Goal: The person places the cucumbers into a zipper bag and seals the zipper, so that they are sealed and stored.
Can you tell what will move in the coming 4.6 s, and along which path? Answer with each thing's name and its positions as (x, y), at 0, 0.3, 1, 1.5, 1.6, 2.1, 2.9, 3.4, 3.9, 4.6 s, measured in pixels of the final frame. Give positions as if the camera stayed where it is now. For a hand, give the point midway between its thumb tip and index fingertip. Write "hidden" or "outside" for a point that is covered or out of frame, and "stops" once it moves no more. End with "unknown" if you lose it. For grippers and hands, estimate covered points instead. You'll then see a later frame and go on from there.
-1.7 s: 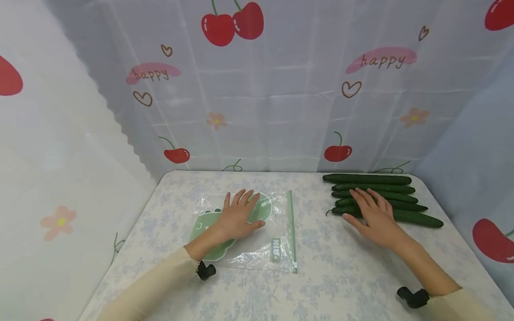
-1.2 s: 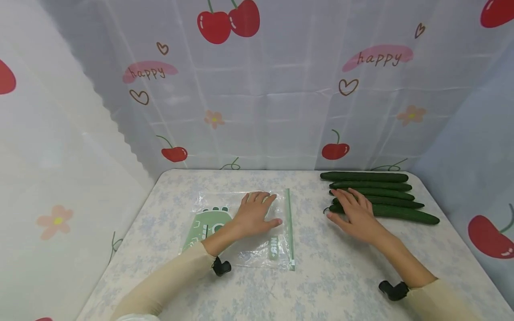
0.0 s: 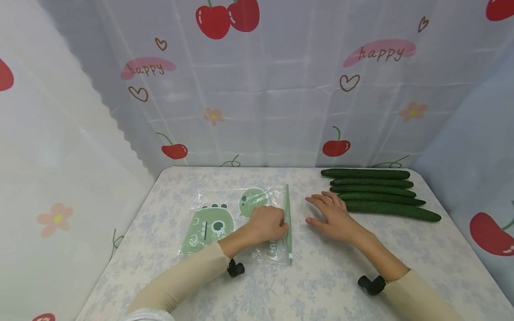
left hand: (283, 227) (280, 227) (278, 229) (272, 223) (273, 220) (272, 218) (270, 210) (270, 209) (267, 208) (277, 211)
right hand: (309, 210) (296, 213) (287, 217) (285, 221) stops

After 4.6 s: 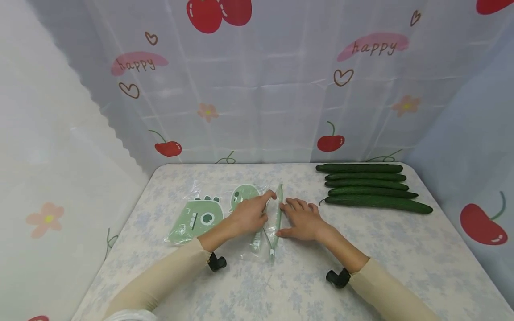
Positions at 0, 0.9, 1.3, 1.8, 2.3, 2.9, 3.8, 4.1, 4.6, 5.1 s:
long green cucumber with curly stem: (378, 202) (378, 202) (378, 202) (378, 202) (378, 201) (381, 202) (388, 197) (386, 196) (365, 193) (343, 189)
right hand: (281, 218) (281, 213) (314, 203) (369, 199) (410, 199) (415, 206) (426, 199) (425, 199) (405, 195) (382, 190)

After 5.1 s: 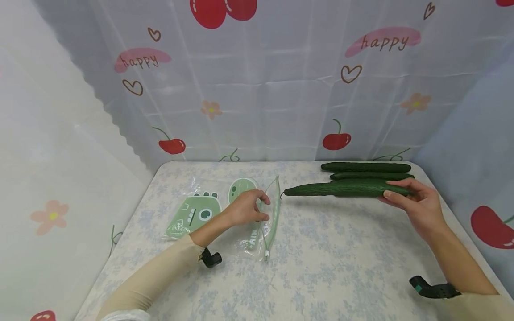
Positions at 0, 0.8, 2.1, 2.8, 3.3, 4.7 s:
clear zipper bag with green cartoon print: (223, 214) (230, 218) (243, 224) (244, 223) (244, 223) (247, 228)
long green cucumber with curly stem: (349, 189) (325, 189) (280, 193) (275, 193) (274, 196) (260, 198)
left hand: (270, 211) (277, 210) (292, 214) (293, 213) (293, 213) (293, 222)
right hand: (389, 191) (357, 191) (313, 193) (308, 193) (313, 202) (304, 201)

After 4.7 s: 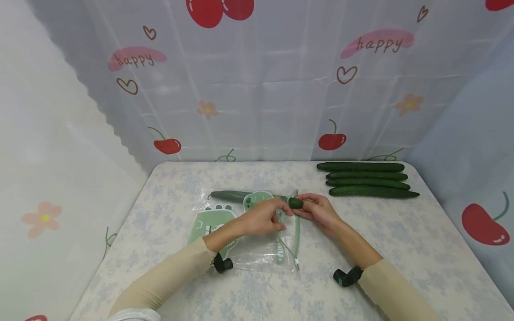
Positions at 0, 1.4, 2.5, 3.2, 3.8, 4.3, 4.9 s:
long green cucumber with curly stem: (257, 198) (247, 200) stops
green cucumber with pointed tip: (374, 191) (374, 191) (374, 191) (374, 191) (376, 191) (381, 191) (383, 198)
right hand: (301, 201) (300, 203) (378, 196) (419, 193) (415, 194) (421, 199) (429, 211)

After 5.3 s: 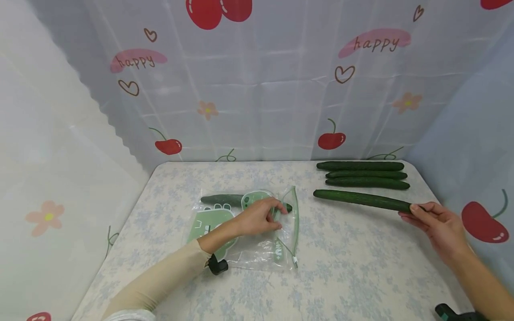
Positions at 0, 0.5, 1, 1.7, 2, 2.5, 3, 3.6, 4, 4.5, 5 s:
green cucumber with pointed tip: (369, 200) (351, 206) (334, 206) (292, 214) (281, 212) (264, 210) (254, 209) (254, 210) (251, 209) (247, 209) (245, 209)
right hand: (417, 212) (398, 214) (380, 214) (337, 217) (324, 217) (309, 214) (297, 212) stops

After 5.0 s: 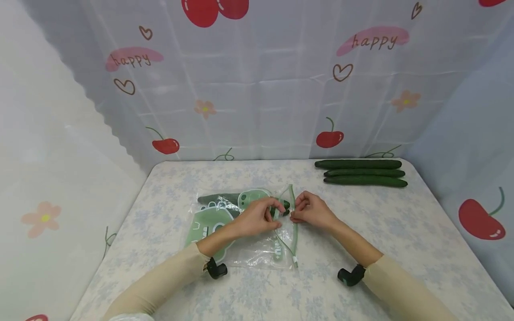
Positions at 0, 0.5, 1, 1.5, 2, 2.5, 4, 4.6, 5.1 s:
slender green cucumber: (365, 180) (365, 180) (365, 180) (365, 180) (366, 180) (368, 181) (367, 189) (357, 198) (343, 211)
right hand: (296, 209) (324, 205) (363, 196) (394, 185) (405, 181) (403, 186) (410, 204) (404, 211) (389, 220)

